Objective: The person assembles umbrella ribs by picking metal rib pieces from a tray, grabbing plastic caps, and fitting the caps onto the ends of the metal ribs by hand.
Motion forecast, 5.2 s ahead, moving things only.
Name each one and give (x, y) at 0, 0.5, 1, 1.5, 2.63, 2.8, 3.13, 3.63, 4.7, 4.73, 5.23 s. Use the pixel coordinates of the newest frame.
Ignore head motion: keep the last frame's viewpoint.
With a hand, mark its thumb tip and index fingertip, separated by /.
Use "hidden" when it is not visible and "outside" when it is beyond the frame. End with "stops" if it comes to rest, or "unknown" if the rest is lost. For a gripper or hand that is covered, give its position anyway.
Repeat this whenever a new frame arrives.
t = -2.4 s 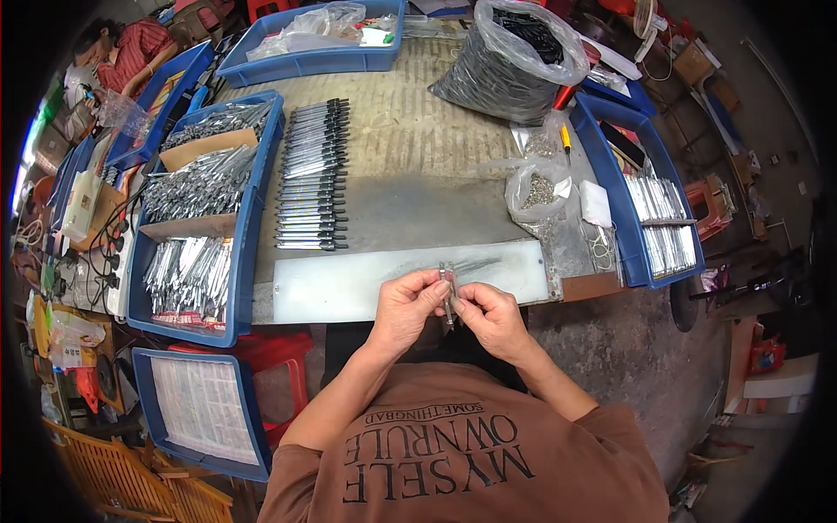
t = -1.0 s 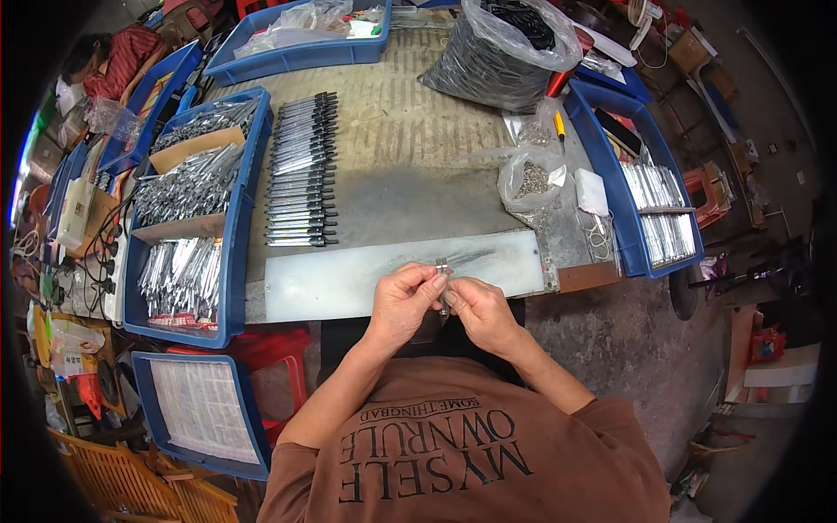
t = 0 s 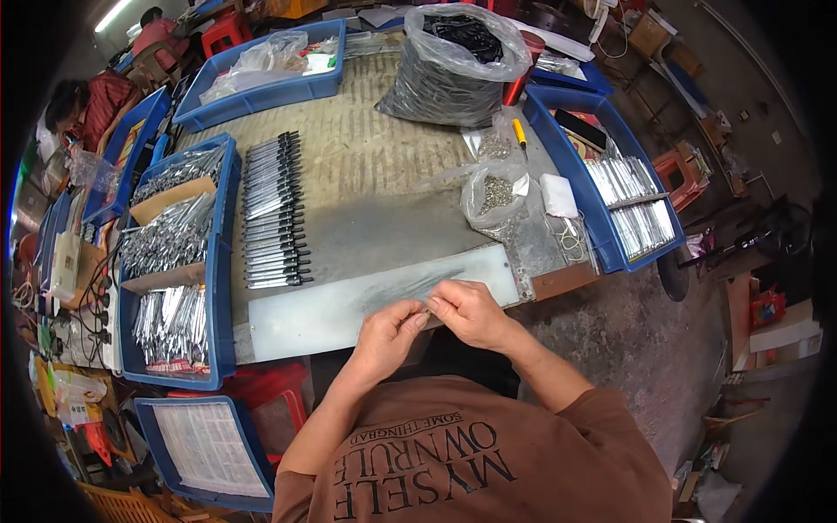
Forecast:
pair of silver metal ribs: (424, 311) (413, 295) (403, 293) (404, 293) (413, 307) (415, 309) (421, 317) (422, 336) hidden hidden hidden
black plastic cap: hidden hidden hidden hidden (442, 283) (438, 297) (437, 313) (433, 336) (437, 336) (437, 336) (440, 329)
left hand: (425, 316)/(423, 309) (407, 300)/(404, 297) (401, 300)/(395, 293) (401, 300)/(395, 295) (408, 312)/(403, 306) (410, 314)/(404, 308) (411, 324)/(409, 314) (423, 339)/(419, 330) (430, 341)/(424, 332) stops
right hand: (427, 307)/(435, 306) (431, 263)/(438, 270) (482, 60)/(471, 50) (489, 34)/(488, 39) (450, 279)/(433, 282) (445, 297)/(435, 287) (442, 320)/(435, 302) (440, 344)/(436, 326) (446, 344)/(445, 326) (446, 343)/(445, 326) (450, 337)/(451, 320)

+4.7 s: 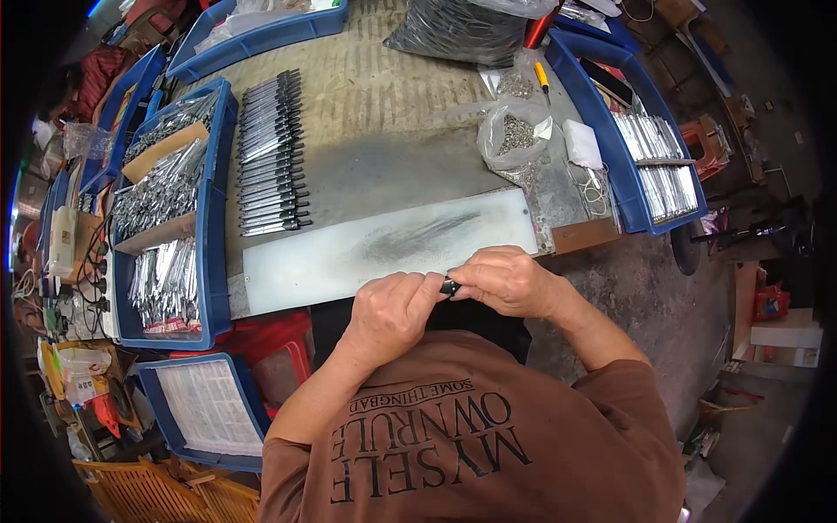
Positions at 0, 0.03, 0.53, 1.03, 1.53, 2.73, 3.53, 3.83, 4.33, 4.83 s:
pair of silver metal ribs: hidden hidden hidden hidden hidden hidden hidden hidden (441, 260) (426, 246)
black plastic cap: (449, 286) (449, 286) (452, 279) (454, 276) (455, 274) (457, 276) (458, 274) (457, 271) (456, 257) (442, 243)

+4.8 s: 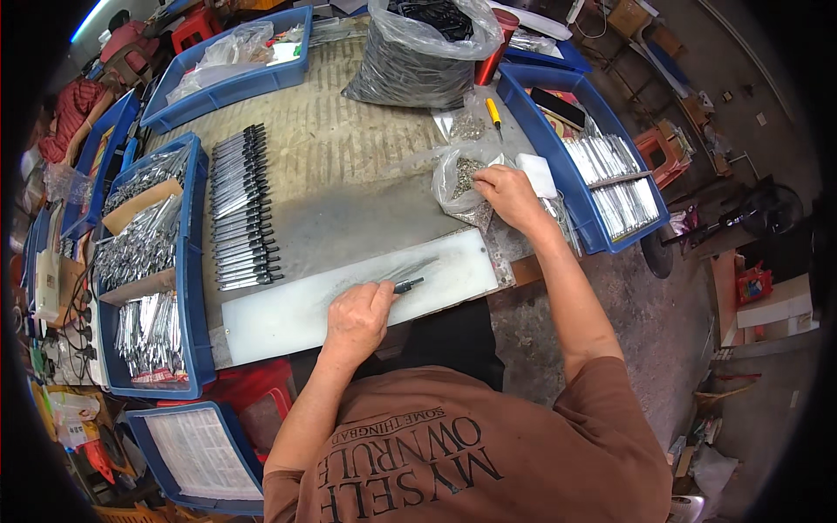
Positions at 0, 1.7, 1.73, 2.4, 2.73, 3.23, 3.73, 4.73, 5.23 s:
right hand: (477, 183)/(476, 177) (474, 180)/(480, 181) (475, 180)/(480, 181) (464, 251)/(473, 246) (467, 249)/(471, 247) (478, 253)/(476, 253) (431, 280)/(436, 275) (417, 278)/(428, 274) (459, 244)/(457, 239)

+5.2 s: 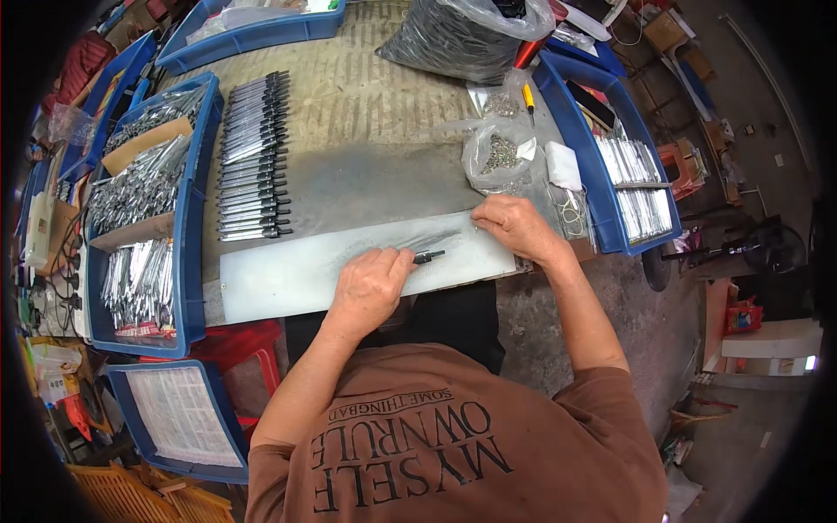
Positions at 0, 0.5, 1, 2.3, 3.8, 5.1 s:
right hand: (480, 222)/(478, 216) (492, 227)/(484, 225) (489, 228)/(486, 226) (490, 227)/(485, 225) (438, 258)/(443, 252) (443, 247)/(448, 238)

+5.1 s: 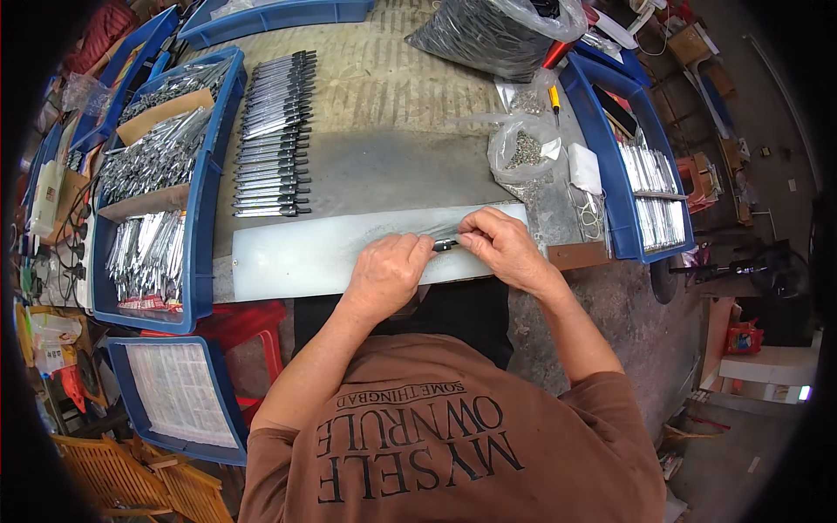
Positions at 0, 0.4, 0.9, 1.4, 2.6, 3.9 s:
black plastic cap: (443, 245) (439, 247) (413, 228) (294, 135) hidden hidden
left hand: (430, 254)/(426, 244) (430, 254)/(424, 244) (398, 240)/(395, 226) (282, 145)/(281, 137) (268, 200)/(267, 180) (249, 223)/(250, 212)
right hand: (464, 239)/(469, 230) (446, 243)/(448, 239) (449, 233)/(450, 228) stops

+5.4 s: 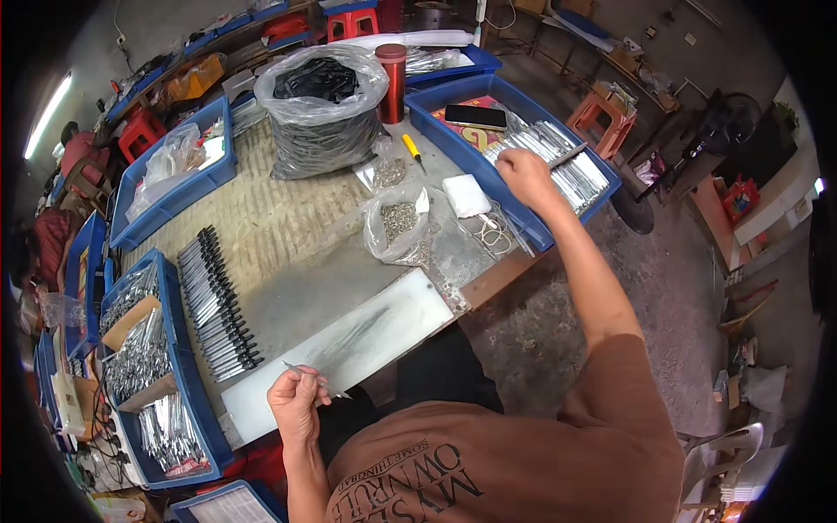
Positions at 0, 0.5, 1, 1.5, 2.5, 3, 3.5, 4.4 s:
slim pointed metal rib: (315, 380) (326, 381) (326, 380) (351, 358) (353, 363) (360, 363) (362, 364) (380, 397)
flat silver metal rib: hidden hidden (486, 152) (377, 315) (364, 360) (365, 363) (368, 364) (382, 392)
left hand: (310, 373)/(312, 375) (321, 375)/(322, 376) (322, 374)/(321, 376) (351, 352)/(354, 354) (358, 356)/(359, 358) (361, 357)/(365, 357) (362, 356)/(365, 356) (390, 385)/(386, 387)
right hand: (500, 165)/(500, 164) (509, 176)/(516, 167) (494, 167)/(501, 167) (392, 334)/(400, 332) (375, 370)/(376, 368) (375, 371)/(376, 370) (372, 371)/(378, 373) (377, 370)/(387, 365)

